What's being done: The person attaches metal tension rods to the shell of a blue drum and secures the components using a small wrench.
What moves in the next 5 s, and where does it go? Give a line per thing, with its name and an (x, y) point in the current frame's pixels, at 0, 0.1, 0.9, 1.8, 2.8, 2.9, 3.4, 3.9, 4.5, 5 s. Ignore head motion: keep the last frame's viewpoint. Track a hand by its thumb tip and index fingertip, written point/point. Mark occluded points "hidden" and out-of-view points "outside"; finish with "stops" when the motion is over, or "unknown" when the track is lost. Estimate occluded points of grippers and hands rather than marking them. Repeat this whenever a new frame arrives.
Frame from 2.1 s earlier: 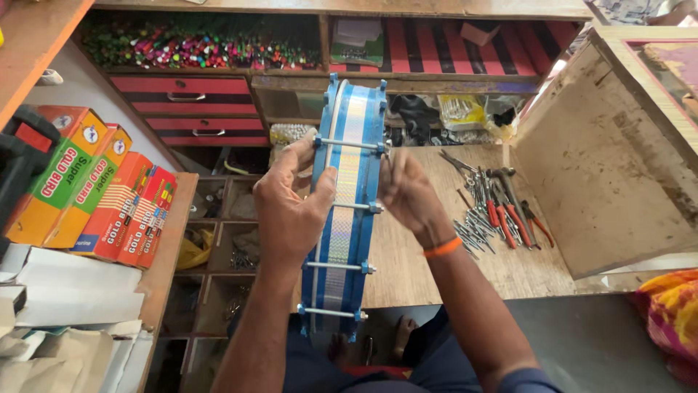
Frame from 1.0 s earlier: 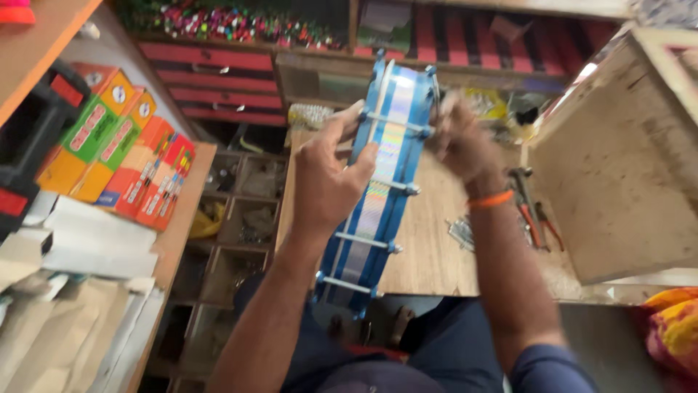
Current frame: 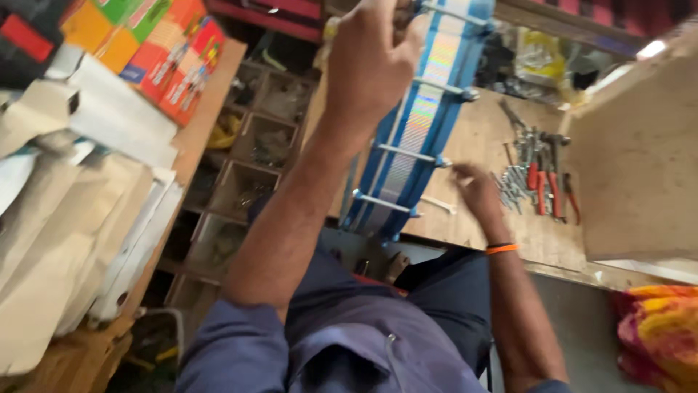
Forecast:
blue drum: (423, 118) (415, 123) (426, 113) (416, 111) (406, 125) (405, 123) (404, 125) (418, 126) (411, 120) (428, 121)
metal tension rod: (458, 15) (450, 20) (449, 19) (448, 16) (431, 24) (432, 20) (423, 22) (430, 22) outside (438, 42)
metal tension rod: (445, 87) (442, 91) hidden (424, 90) (412, 94) (410, 90) (403, 96) (408, 98) (412, 92) (435, 83)
left hand: (430, 14)/outside (439, 26)/(402, 1) (471, 59)/outside (414, 8)/outside outside/(385, 21) outside/(385, 13) outside/(369, 23) (382, 11)/(379, 14) outside outside
right hand: (450, 176)/(450, 164) (482, 131)/(475, 132) (494, 19)/(485, 40) (495, 30)/(489, 39) (477, 42)/(482, 28) (481, 34)/(481, 30) (472, 31)/(474, 25) (479, 41)/(473, 14) (481, 30)/(464, 8) (459, 38)/(478, 37)

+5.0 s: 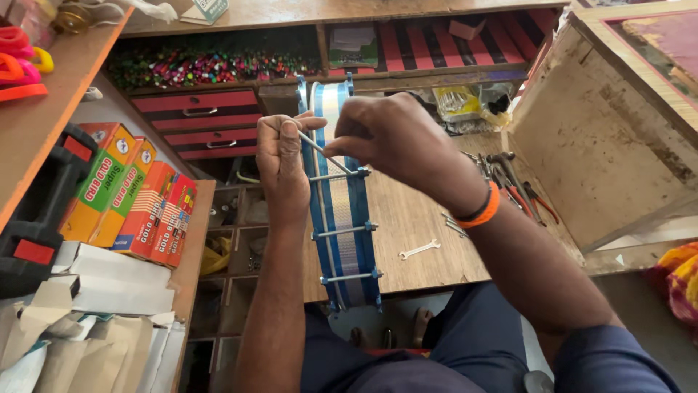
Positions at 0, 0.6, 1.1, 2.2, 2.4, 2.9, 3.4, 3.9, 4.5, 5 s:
blue drum: (342, 202) (340, 172) (359, 167) (369, 167) (381, 173) (369, 171) (356, 168) (346, 177) (356, 176) (343, 188)
metal tension rod: (323, 152) (476, 157) hidden hidden hidden hidden hidden hidden hidden hidden
metal tension rod: (336, 176) (341, 181) (346, 193) (350, 179) (353, 187) (354, 193) (350, 184) (342, 180) (353, 175) (335, 174)
left hand: (286, 126)/(298, 129) (320, 165)/(308, 143) (335, 172)/(324, 147) (372, 190)/(325, 128) (379, 205)/(328, 132) (379, 211)/(327, 170) (383, 201)/(319, 165) (375, 200)/(308, 165) (383, 198)/(320, 159) (366, 193)/(310, 162)
right hand: (332, 147)/(347, 140) (469, 174)/(479, 176) (473, 216)/(481, 216) (431, 241)/(429, 234) (414, 211)/(416, 199) (415, 188)/(413, 170) (383, 195)/(386, 189) (375, 191)/(384, 178) (375, 180)/(391, 174) (446, 255)/(442, 238)

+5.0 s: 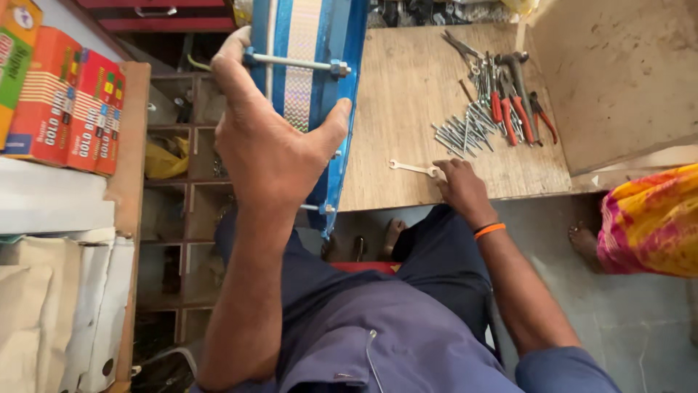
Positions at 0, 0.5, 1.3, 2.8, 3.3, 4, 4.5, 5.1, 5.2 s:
blue drum: (308, 87) (314, 75) (388, 58) (394, 80) (379, 59) (368, 68) (368, 54) (344, 71) (346, 71)
small silver wrench: (413, 168) (410, 168) (432, 155) (460, 58) (417, 120) (434, 41) (445, 49) (432, 87) (478, 47)
metal tension rod: (294, 62) (308, 57) (390, 35) (397, 69) (388, 46) (367, 61) (362, 33) (348, 24) (350, 29)
left hand: (344, 98)/(249, 34) (354, 95)/(264, 30) (406, 88)/outside (414, 111)/(358, 17) (417, 91)/outside (389, 104)/(319, 13) (392, 84)/outside (324, 22)/outside (324, 32)/outside
right hand: (432, 178)/(431, 158) (425, 177)/(429, 170) (434, 149)/(433, 144) outside/(500, 5) (408, 164)/(402, 169) outside (424, 58)/(417, 64) (448, 99)/(448, 86) (557, 0)/outside

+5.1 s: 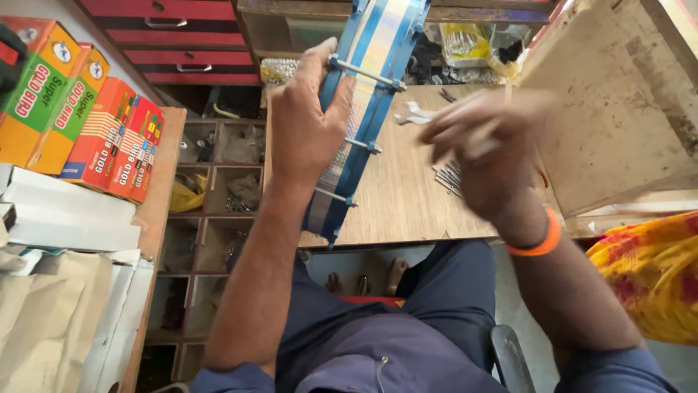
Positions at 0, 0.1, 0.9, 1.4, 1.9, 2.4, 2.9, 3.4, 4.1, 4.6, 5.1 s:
blue drum: (362, 109) (364, 110) (379, 109) (368, 94) (358, 96) (358, 103) (350, 83) (318, 90) (329, 88) (330, 76) (347, 90)
small silver wrench: (436, 115) (467, 87) (450, 87) (441, 86) (368, 108) (415, 65) (382, 114) (348, 90) (410, 141) (403, 207) (399, 210)
metal tension rod: (366, 74) (368, 78) (378, 91) (364, 44) (336, 67) (335, 87) (325, 58) (277, 59) (286, 72) (282, 59) (312, 56)
left hand: (348, 72)/(334, 38) (348, 79)/(332, 48) (358, 82)/(349, 53) (347, 54)/(344, 40) (323, 68)/(320, 60) (324, 85)/(315, 64) (310, 59)/(302, 53) (268, 67)/(267, 64) (283, 75)/(277, 65) (283, 75)/(275, 65) (313, 63)/(305, 49)
right hand: (448, 128)/(447, 117) (521, 59)/(517, 32) (453, 17)/(441, 19) (431, 161)/(410, 157) (376, 137)/(368, 127) (441, 40)/(430, 24) (368, 183)/(360, 153) (365, 119)/(360, 98) (429, 150)/(430, 153) (412, 212)/(413, 208) (548, 198)/(546, 182)

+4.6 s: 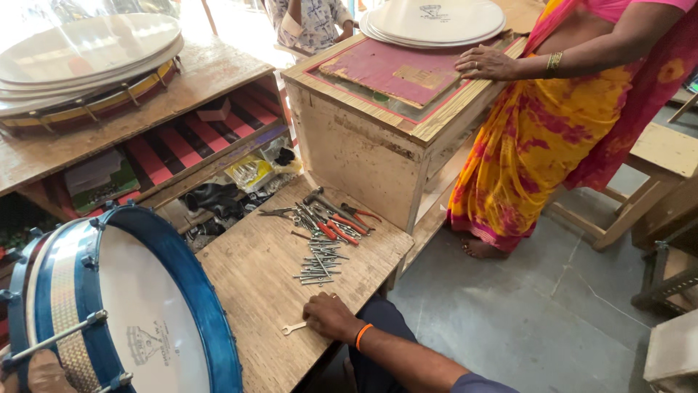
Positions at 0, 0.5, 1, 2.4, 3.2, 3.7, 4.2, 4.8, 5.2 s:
blue drum: (122, 308) (132, 319) (109, 356) (112, 340) (108, 362) (106, 359) (93, 351) (97, 361) (96, 361)
metal tension rod: (55, 338) (69, 327) (80, 327) (89, 321) (59, 352) (69, 346) (71, 332) (63, 337) (64, 338)
left hand: (64, 351)/(52, 347) (73, 334)/(60, 327) (58, 357)/(13, 346) (140, 323)/(29, 349) (141, 334)/(34, 361) (129, 335)/(20, 361) (130, 323)/(16, 350) (119, 329)/(2, 365) (119, 330)/(3, 364)
right hand: (308, 323)/(307, 317) (343, 267)/(335, 257) (212, 276)/(208, 271) (136, 291)/(134, 283) (93, 334)/(100, 316) (116, 326)/(104, 312) (123, 313)/(109, 293) (116, 313)/(111, 300) (110, 318)/(98, 306)

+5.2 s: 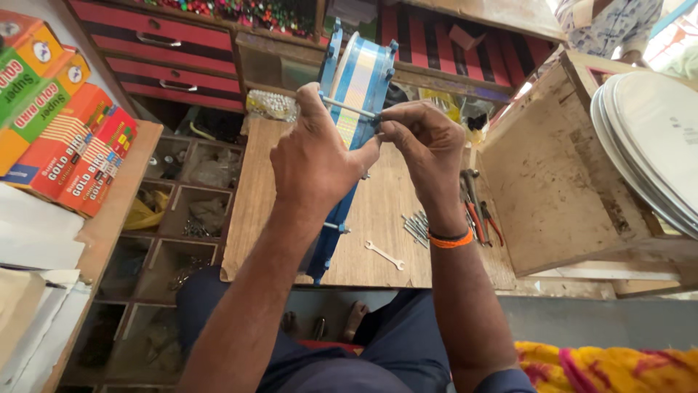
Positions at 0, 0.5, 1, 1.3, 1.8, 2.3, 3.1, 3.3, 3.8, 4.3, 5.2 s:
blue drum: (349, 142) (340, 142) (334, 154) (326, 161) (327, 154) (325, 157) (328, 158) (343, 161) (351, 153) (350, 144) (363, 179)
metal tension rod: (351, 108) (342, 103) (346, 95) (331, 89) (296, 64) (289, 72) (288, 82) (317, 82) (294, 74) (287, 88) (415, 120)
left hand: (377, 138)/(314, 88) (368, 134)/(304, 86) (315, 85)/(311, 81) (296, 89)/(303, 78) (255, 73)/(265, 73) (241, 64)/(259, 82) (244, 71)/(260, 101) (280, 70)/(288, 100) (250, 50)/(262, 87) (251, 85)/(254, 117) (388, 143)/(377, 141)
right hand: (382, 124)/(387, 109) (406, 119)/(406, 107) (378, 148)/(385, 102) (367, 148)/(365, 104) (370, 157)/(354, 158) (363, 168)/(356, 176) (373, 172)/(367, 177) (393, 170)/(387, 172) (388, 166)/(376, 167) (388, 163)/(378, 168) (438, 122)/(422, 127)

